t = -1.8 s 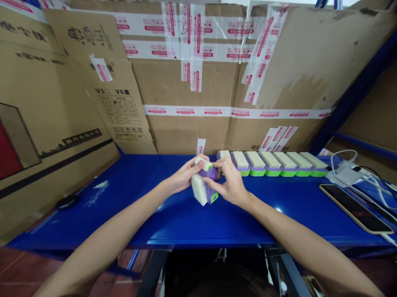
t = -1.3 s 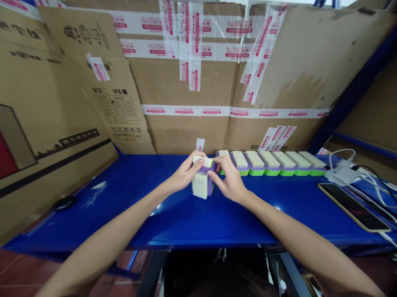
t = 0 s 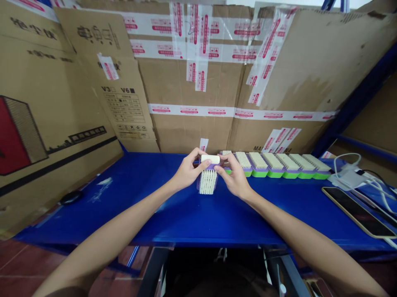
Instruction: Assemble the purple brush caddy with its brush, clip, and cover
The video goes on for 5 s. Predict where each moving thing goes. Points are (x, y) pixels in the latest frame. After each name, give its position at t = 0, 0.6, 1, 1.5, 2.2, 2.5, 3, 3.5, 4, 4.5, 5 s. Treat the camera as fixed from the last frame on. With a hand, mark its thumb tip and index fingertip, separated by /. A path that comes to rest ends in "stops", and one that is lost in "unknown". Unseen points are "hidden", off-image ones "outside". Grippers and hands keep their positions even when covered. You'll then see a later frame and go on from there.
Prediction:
purple and green brush with white bristles: (208, 176) (211, 176) (213, 176) (215, 176) (215, 176) (217, 178) (217, 179) (220, 181) (219, 180) (220, 181) (222, 183)
left hand: (212, 161)/(206, 161) (213, 164)/(210, 159) (214, 165)/(214, 158) (214, 166)/(213, 159) (214, 166)/(211, 160) (216, 168)/(214, 158) (215, 167)/(214, 158) (216, 169)/(216, 159) (215, 169)/(216, 159) (216, 170)/(217, 159) (217, 172)/(218, 159)
right hand: (215, 166)/(217, 160) (220, 163)/(218, 154) (221, 162)/(219, 159) (220, 163)/(218, 158) (220, 163)/(217, 157) (223, 157)/(220, 159) (221, 160)/(218, 159) (224, 160)/(220, 158) (223, 162)/(219, 159) (226, 155)/(223, 163) (226, 156)/(222, 164)

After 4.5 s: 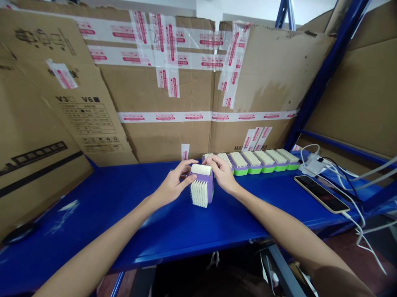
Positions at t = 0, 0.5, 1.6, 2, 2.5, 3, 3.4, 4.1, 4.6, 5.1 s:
purple and green brush with white bristles: (202, 186) (203, 187) (200, 185) (199, 184) (198, 183) (198, 182) (198, 181) stops
right hand: (205, 159)/(204, 167) (204, 160)/(202, 168) (198, 173)/(195, 162) (198, 173)/(193, 160) (200, 170)/(192, 158) (200, 171)/(193, 159) (201, 170)/(192, 162) (199, 171)/(192, 160) (199, 171)/(192, 161) (196, 172)/(195, 159)

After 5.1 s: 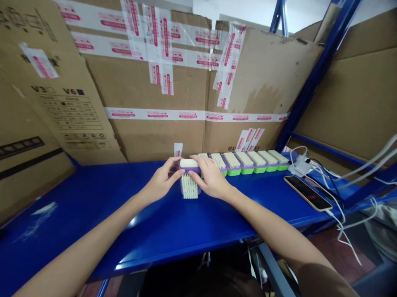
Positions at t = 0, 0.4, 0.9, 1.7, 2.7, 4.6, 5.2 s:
purple and green brush with white bristles: (189, 179) (189, 179) (191, 176) (179, 177) (168, 163) (157, 161) (162, 165)
left hand: (184, 169)/(184, 161) (190, 182)/(187, 166) (189, 177)/(188, 165) (173, 157)/(187, 168) (160, 151)/(168, 157) (139, 149)/(152, 151) (154, 149)/(157, 157)
right hand: (189, 172)/(188, 159) (189, 173)/(193, 155) (188, 173)/(195, 154) (183, 184)/(188, 155) (183, 191)/(178, 173) (185, 185)/(182, 179) (185, 193)/(180, 183)

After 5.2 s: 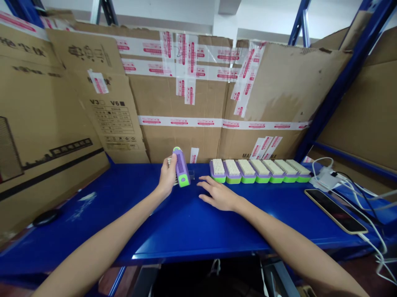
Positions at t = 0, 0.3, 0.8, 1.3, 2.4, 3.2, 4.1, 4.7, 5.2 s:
purple and green brush with white bristles: (180, 167) (183, 168) (183, 169) (184, 171) (184, 171) (188, 168) (189, 170) stops
clear plastic cover: (192, 175) (192, 175) (192, 175) (192, 175) (201, 184) (204, 181) (206, 184) (205, 182) (211, 167)
left hand: (174, 153)/(176, 160) (175, 153)/(180, 162) (175, 153)/(185, 159) (178, 155)/(186, 163) (183, 158)/(180, 159) (191, 166)/(184, 151) (193, 167)/(183, 153) (191, 167)/(182, 156) (190, 166)/(183, 153)
right hand: (200, 196)/(195, 186) (201, 199)/(197, 185) (201, 198)/(198, 186) (204, 187)/(202, 183) (199, 193)/(198, 187) (203, 189)/(201, 182) (202, 195)/(203, 182) (205, 183)/(204, 180) (207, 172)/(209, 166)

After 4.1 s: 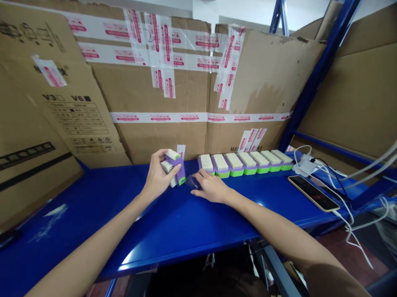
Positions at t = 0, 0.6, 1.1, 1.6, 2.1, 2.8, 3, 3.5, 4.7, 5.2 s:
purple and green brush with white bristles: (175, 168) (174, 172) (176, 171) (177, 174) (180, 177) (188, 184) (189, 184) stops
clear plastic cover: (193, 182) (191, 180) (195, 165) (201, 157) (203, 152) (193, 157) (194, 158) (194, 164) stops
left hand: (179, 165)/(167, 151) (177, 166)/(166, 154) (175, 164)/(168, 151) (175, 164)/(171, 159) (177, 166)/(175, 163) (186, 172)/(180, 172) (186, 172)/(182, 172) (184, 172)/(183, 171) stops
right hand: (191, 193)/(192, 179) (194, 181)/(192, 178) (195, 169)/(197, 163) (204, 163)/(205, 153) (207, 159)/(208, 148) (200, 168)/(199, 153) (200, 168)/(198, 154) (197, 173)/(193, 158) (192, 176)/(193, 164) (191, 174)/(195, 168)

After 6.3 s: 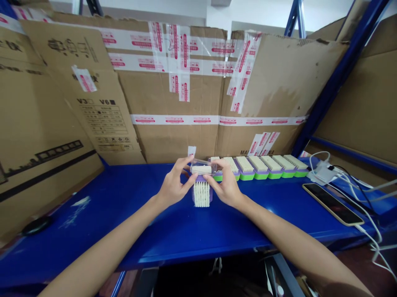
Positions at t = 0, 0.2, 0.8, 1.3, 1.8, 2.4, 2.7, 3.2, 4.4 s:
purple and green brush with white bristles: (202, 187) (202, 187) (202, 186) (201, 184) (201, 185) (204, 184) (201, 176) stops
clear plastic cover: (202, 166) (202, 167) (202, 165) (201, 167) (202, 164) (208, 168) (211, 166) (207, 173) (208, 175)
left hand: (194, 174)/(194, 157) (194, 175)/(195, 160) (195, 174)/(194, 158) (195, 174)/(194, 158) (196, 174)/(194, 157) (207, 197)/(204, 174) (202, 189)/(198, 166) (200, 188)/(198, 164) (196, 188)/(199, 169)
right hand: (205, 176)/(210, 162) (206, 176)/(207, 162) (207, 172)/(208, 160) (206, 174)/(206, 161) (208, 171)/(209, 160) (210, 174)/(205, 155) (212, 173)/(208, 154) (203, 177)/(204, 168) (203, 178)/(210, 175)

